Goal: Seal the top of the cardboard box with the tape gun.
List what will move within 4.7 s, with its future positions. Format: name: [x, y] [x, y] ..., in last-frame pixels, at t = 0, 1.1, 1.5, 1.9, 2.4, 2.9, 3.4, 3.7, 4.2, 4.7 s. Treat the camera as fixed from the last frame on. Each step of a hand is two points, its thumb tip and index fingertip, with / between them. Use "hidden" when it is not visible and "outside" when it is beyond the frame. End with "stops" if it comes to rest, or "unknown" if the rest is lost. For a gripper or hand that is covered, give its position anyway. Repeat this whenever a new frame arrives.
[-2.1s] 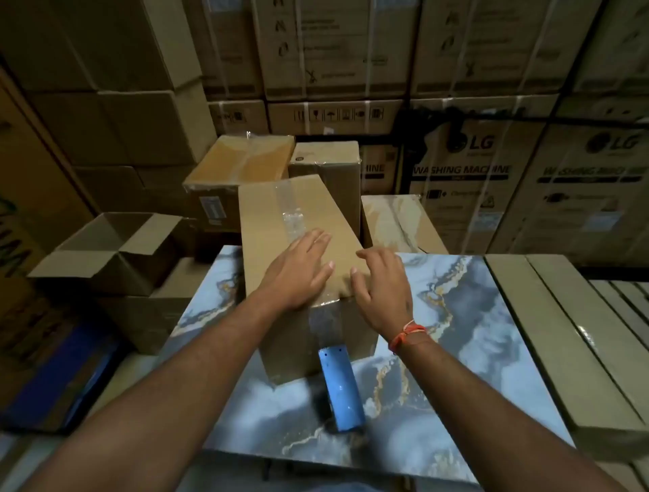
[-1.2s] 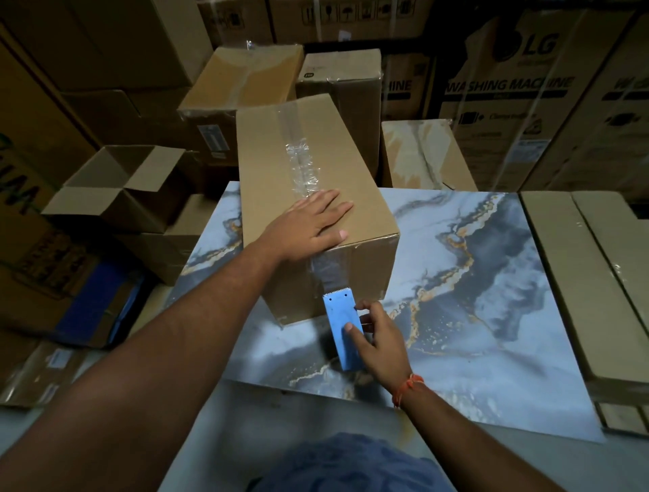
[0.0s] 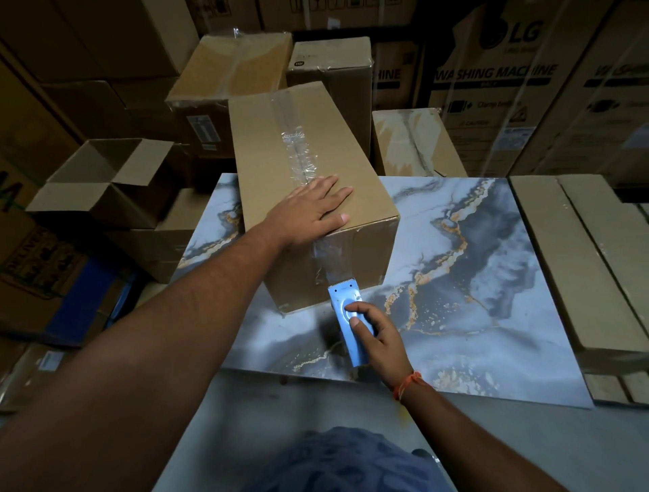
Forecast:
blue tape gun with clear tape roll: [351, 322] [348, 319] [344, 306] [342, 304] [365, 326] [403, 318] [404, 315] [386, 320] [386, 320] [406, 319]
right hand: [354, 320]/[349, 312] [352, 304]/[341, 289] [339, 285]/[338, 280] [333, 277]/[336, 281] [372, 313]/[366, 302] [392, 325]/[383, 303] [365, 314]/[387, 296] [294, 261]/[336, 248] [298, 261]/[341, 259] [373, 322]/[391, 303]

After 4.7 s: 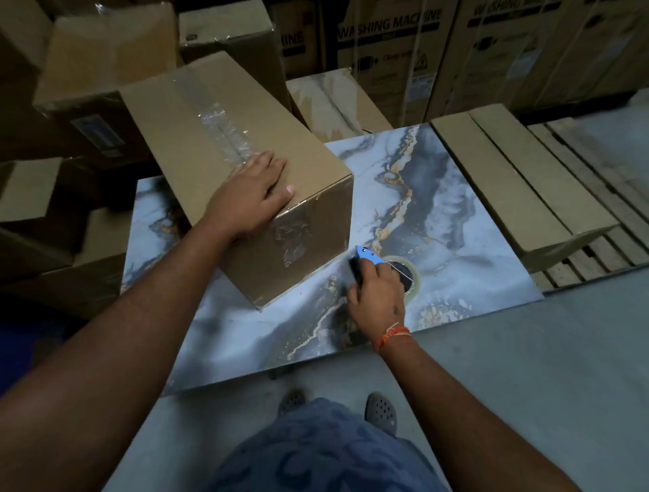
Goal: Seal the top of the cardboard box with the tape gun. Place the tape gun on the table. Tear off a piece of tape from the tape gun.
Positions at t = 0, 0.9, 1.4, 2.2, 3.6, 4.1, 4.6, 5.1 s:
blue tape gun with clear tape roll: [387, 271] [385, 261] [379, 242] [428, 233] [417, 246] [422, 242] [427, 241] [429, 241]
left hand: [291, 186]/[282, 158] [349, 281]/[349, 270] [371, 256]/[374, 241] [411, 254]/[396, 244] [386, 281]/[371, 246] [391, 279]/[372, 244] [403, 273]/[387, 244] [412, 269]/[390, 241]
right hand: [354, 285]/[364, 263] [379, 289]/[368, 264] [376, 278]/[375, 257] [414, 276]/[399, 266] [402, 236]/[381, 229] [409, 237]/[387, 231] [416, 228]/[414, 235] [436, 239]/[437, 241]

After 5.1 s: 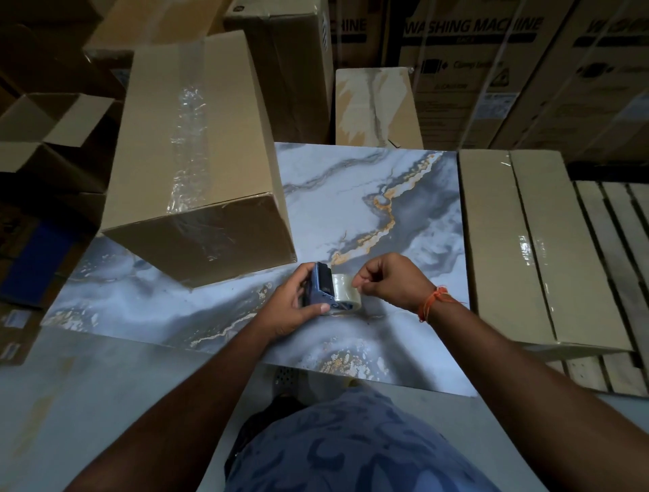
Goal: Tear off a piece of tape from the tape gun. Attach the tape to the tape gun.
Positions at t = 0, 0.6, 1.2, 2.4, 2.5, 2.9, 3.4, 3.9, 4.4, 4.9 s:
blue tape gun with clear tape roll: [331, 289] [327, 287] [341, 291] [320, 286] [330, 290] [355, 295] [370, 294] [373, 299] [346, 299] [346, 299]
left hand: [327, 309]/[322, 271] [333, 305]/[329, 263] [357, 307]/[343, 265] [319, 307]/[324, 270] [327, 307]/[329, 271] [353, 308]/[349, 283] [368, 303]/[362, 282] [371, 304]/[365, 282] [402, 288]/[406, 283] [411, 284]/[406, 286]
right hand: [364, 287]/[361, 290] [357, 275]/[354, 280] [367, 275]/[365, 281] [400, 270]/[396, 270] [407, 276]/[404, 276] [424, 290]/[420, 282] [428, 296]/[434, 286] [430, 295]/[438, 286] [425, 288]/[433, 276] [410, 300]/[427, 303]

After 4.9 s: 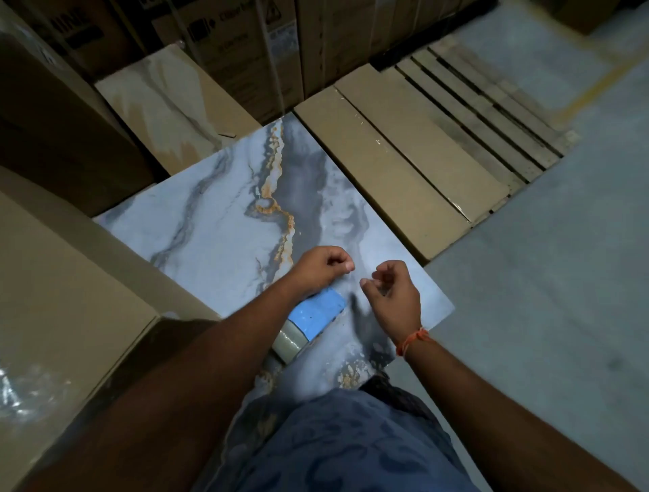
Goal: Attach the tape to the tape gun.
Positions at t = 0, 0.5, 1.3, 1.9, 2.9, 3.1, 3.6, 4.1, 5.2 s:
blue tape gun with clear tape roll: [309, 322] [309, 322] [309, 322] [309, 322] [306, 322] [308, 320] [321, 322] [345, 331] [347, 379]
left hand: [353, 265]/[351, 271] [349, 265]/[350, 262] [338, 279]/[346, 272] [336, 283]/[340, 279] [319, 299]/[324, 297] [322, 300]/[324, 298] [325, 303]/[333, 300] [361, 329]/[365, 316] [335, 421]/[322, 397]
right hand: [364, 282]/[378, 274] [366, 281]/[370, 276] [360, 284]/[359, 278] [352, 289]/[348, 288] [332, 305]/[327, 311] [340, 310]/[337, 311] [344, 317]/[348, 313] [388, 338]/[388, 317] [387, 383]/[372, 367]

